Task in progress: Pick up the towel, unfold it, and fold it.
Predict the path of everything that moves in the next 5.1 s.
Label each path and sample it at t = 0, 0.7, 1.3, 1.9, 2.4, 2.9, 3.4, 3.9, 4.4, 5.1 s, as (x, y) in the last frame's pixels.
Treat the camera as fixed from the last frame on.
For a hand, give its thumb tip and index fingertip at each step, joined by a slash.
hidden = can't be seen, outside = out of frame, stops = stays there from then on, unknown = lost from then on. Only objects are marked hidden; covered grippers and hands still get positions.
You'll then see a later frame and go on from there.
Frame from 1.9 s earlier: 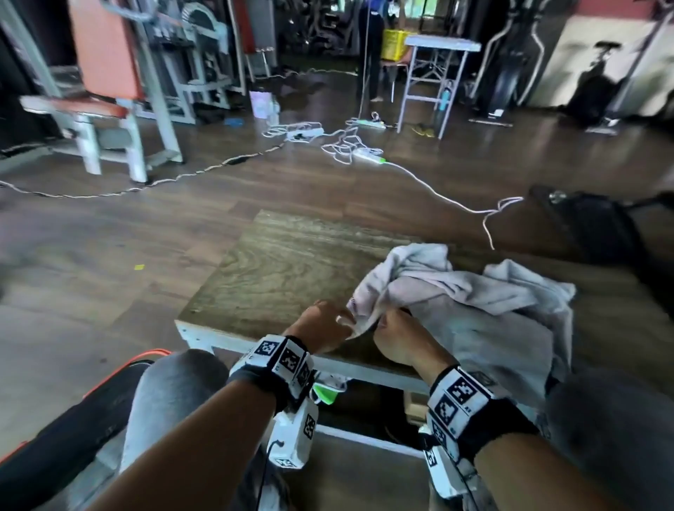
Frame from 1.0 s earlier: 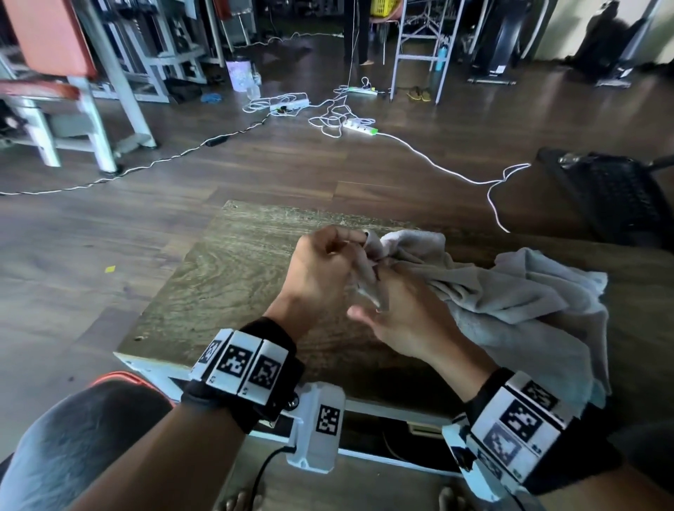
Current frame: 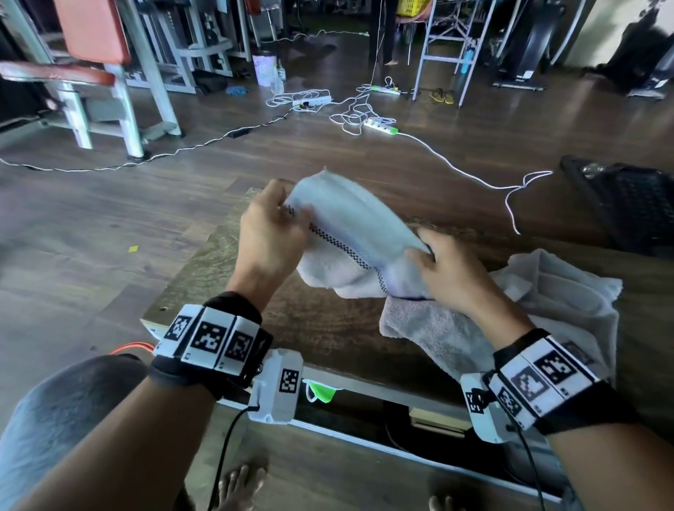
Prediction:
small pale towel with checkered stripe: (353, 240) (371, 278) (379, 292) (335, 270) (325, 309) (320, 285) (370, 157) (362, 158) (350, 215) (328, 339)
left hand: (311, 204)/(300, 201) (349, 265)/(339, 245) (361, 310)/(355, 313) (293, 239)/(269, 257) (319, 308)/(312, 309) (299, 271)/(303, 276) (298, 126)/(298, 124) (294, 110)/(291, 119) (261, 198)/(257, 206) (212, 327)/(201, 345)
right hand: (408, 250)/(420, 263) (416, 251)/(402, 248) (427, 288)/(427, 299) (411, 226)/(406, 221) (340, 292)/(362, 310) (342, 267)/(364, 284) (428, 126)/(437, 145) (445, 153)/(456, 166) (431, 226)/(449, 246) (479, 324)/(499, 346)

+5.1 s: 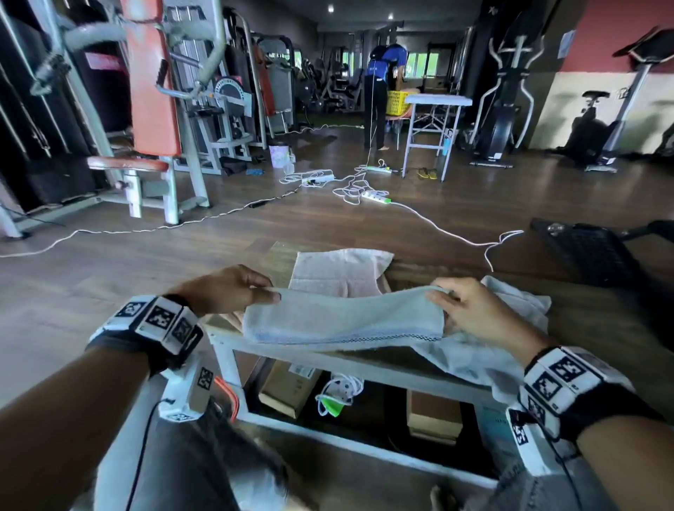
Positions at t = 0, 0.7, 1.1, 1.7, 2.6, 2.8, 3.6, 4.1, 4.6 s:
small pale towel with checkered stripe: (342, 303) (339, 314) (347, 319) (346, 321) (348, 318) (345, 317) (345, 308) (343, 298) (343, 304)
left hand: (280, 297)/(272, 309) (289, 305)/(280, 314) (336, 324)/(334, 302) (339, 325)/(333, 304) (330, 305)/(328, 306) (309, 319)/(305, 316) (299, 257)/(296, 259) (295, 259)/(293, 257) (360, 296)/(358, 289)
right hand: (421, 291)/(437, 308) (404, 314)/(408, 324) (393, 311)/(389, 318) (409, 293)/(415, 289) (375, 321)/(383, 322) (378, 315)/(381, 316) (382, 260)/(383, 261) (383, 253)/(384, 255) (374, 300)/(383, 290)

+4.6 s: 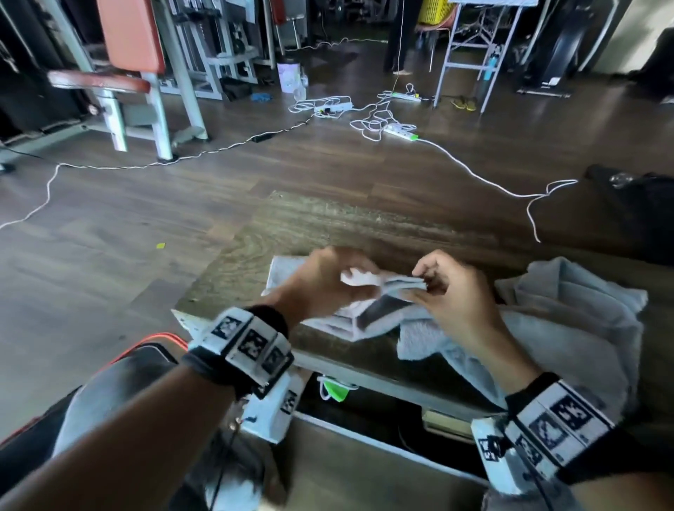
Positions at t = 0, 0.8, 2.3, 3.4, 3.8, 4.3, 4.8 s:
small pale towel with checkered stripe: (353, 300) (370, 303) (373, 307) (380, 297) (371, 263) (351, 236) (330, 161)
left hand: (378, 291)/(376, 280) (397, 268)/(402, 269) (392, 275)/(400, 270) (376, 282)/(375, 281) (289, 235)/(286, 225) (244, 155)/(241, 138) (208, 118)/(202, 97)
right hand: (399, 297)/(414, 284) (405, 284)/(409, 272) (406, 283)/(408, 274) (434, 254)/(436, 248) (500, 179)/(508, 176) (496, 130)/(502, 127) (477, 135)/(484, 126)

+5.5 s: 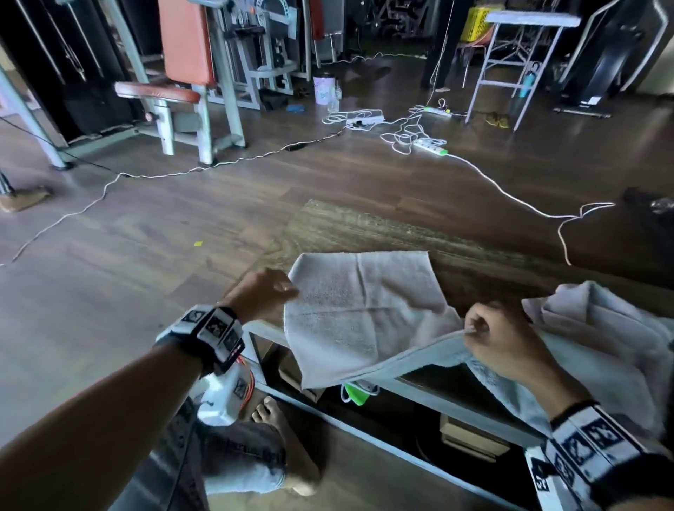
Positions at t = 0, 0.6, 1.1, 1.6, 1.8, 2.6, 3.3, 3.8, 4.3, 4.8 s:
small pale towel with checkered stripe: (366, 314) (359, 321) (361, 322) (355, 323) (354, 323) (353, 322) (355, 323) (353, 319) (369, 319) (368, 324)
left hand: (300, 295)/(294, 298) (305, 260)/(289, 269) (300, 252)/(300, 259) (289, 248)/(292, 246) (280, 248)/(286, 247) (314, 267)/(309, 259) (301, 253)/(310, 249) (277, 255)/(279, 258) (288, 359)/(272, 350) (301, 376)/(294, 351)
right hand: (472, 338)/(470, 338) (320, 277)/(331, 260) (304, 295)/(319, 266) (302, 290)/(321, 264) (301, 289)/(319, 263) (302, 288)/(325, 269) (302, 290)/(321, 264) (308, 264)/(330, 250) (465, 326)/(470, 334) (463, 356)/(451, 353)

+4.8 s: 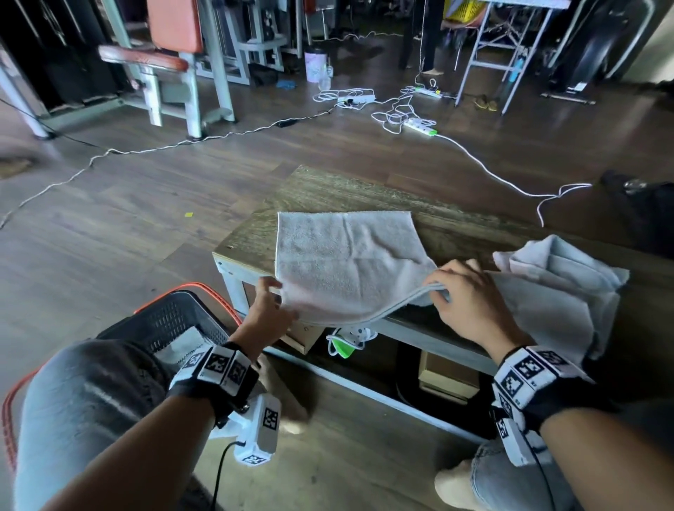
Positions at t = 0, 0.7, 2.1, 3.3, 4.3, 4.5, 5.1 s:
small pale towel with checkered stripe: (353, 267) (342, 241) (346, 167) (342, 238) (342, 243) (342, 243) (336, 259)
left hand: (291, 314)/(285, 293) (262, 240)/(260, 240) (280, 162)/(276, 154) (308, 235)/(310, 223) (334, 244)/(327, 218) (330, 242)/(319, 218) (308, 236)/(303, 246)
right hand: (436, 293)/(426, 290) (422, 249)/(420, 248) (422, 179)/(420, 172) (380, 254)/(381, 241) (351, 239)/(362, 221) (365, 237)/(383, 223) (372, 257)/(371, 239)

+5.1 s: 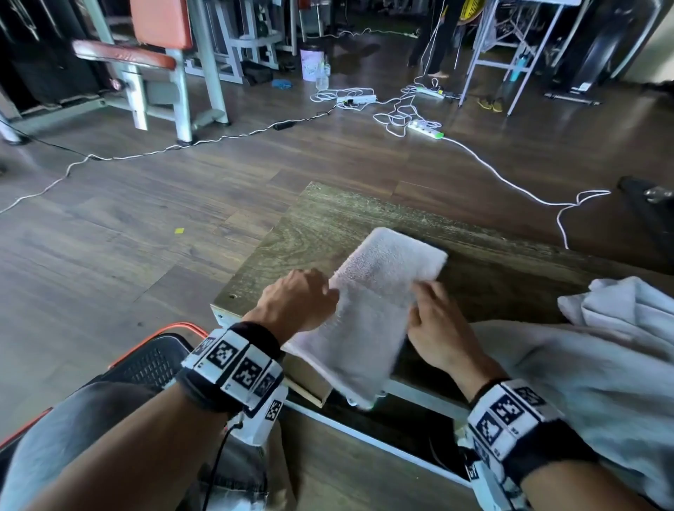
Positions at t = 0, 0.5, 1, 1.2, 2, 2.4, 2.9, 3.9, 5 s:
small pale towel with checkered stripe: (369, 311) (376, 309) (378, 299) (381, 309) (365, 323) (364, 319) (361, 293) (365, 293) (373, 304)
left hand: (334, 285)/(327, 296) (309, 359)/(360, 305) (358, 323)/(350, 314) (356, 293)/(321, 317) (341, 304)/(337, 265) (372, 320)/(373, 308) (384, 346)/(390, 295) (395, 339)/(405, 308) (371, 308)/(374, 277)
right hand: (414, 309)/(409, 283) (422, 380)/(395, 329) (397, 380)/(388, 341) (408, 337)/(400, 342) (392, 305)/(398, 281) (393, 324)/(420, 364) (414, 341)/(401, 325) (409, 357)/(395, 336) (372, 307)/(385, 280)

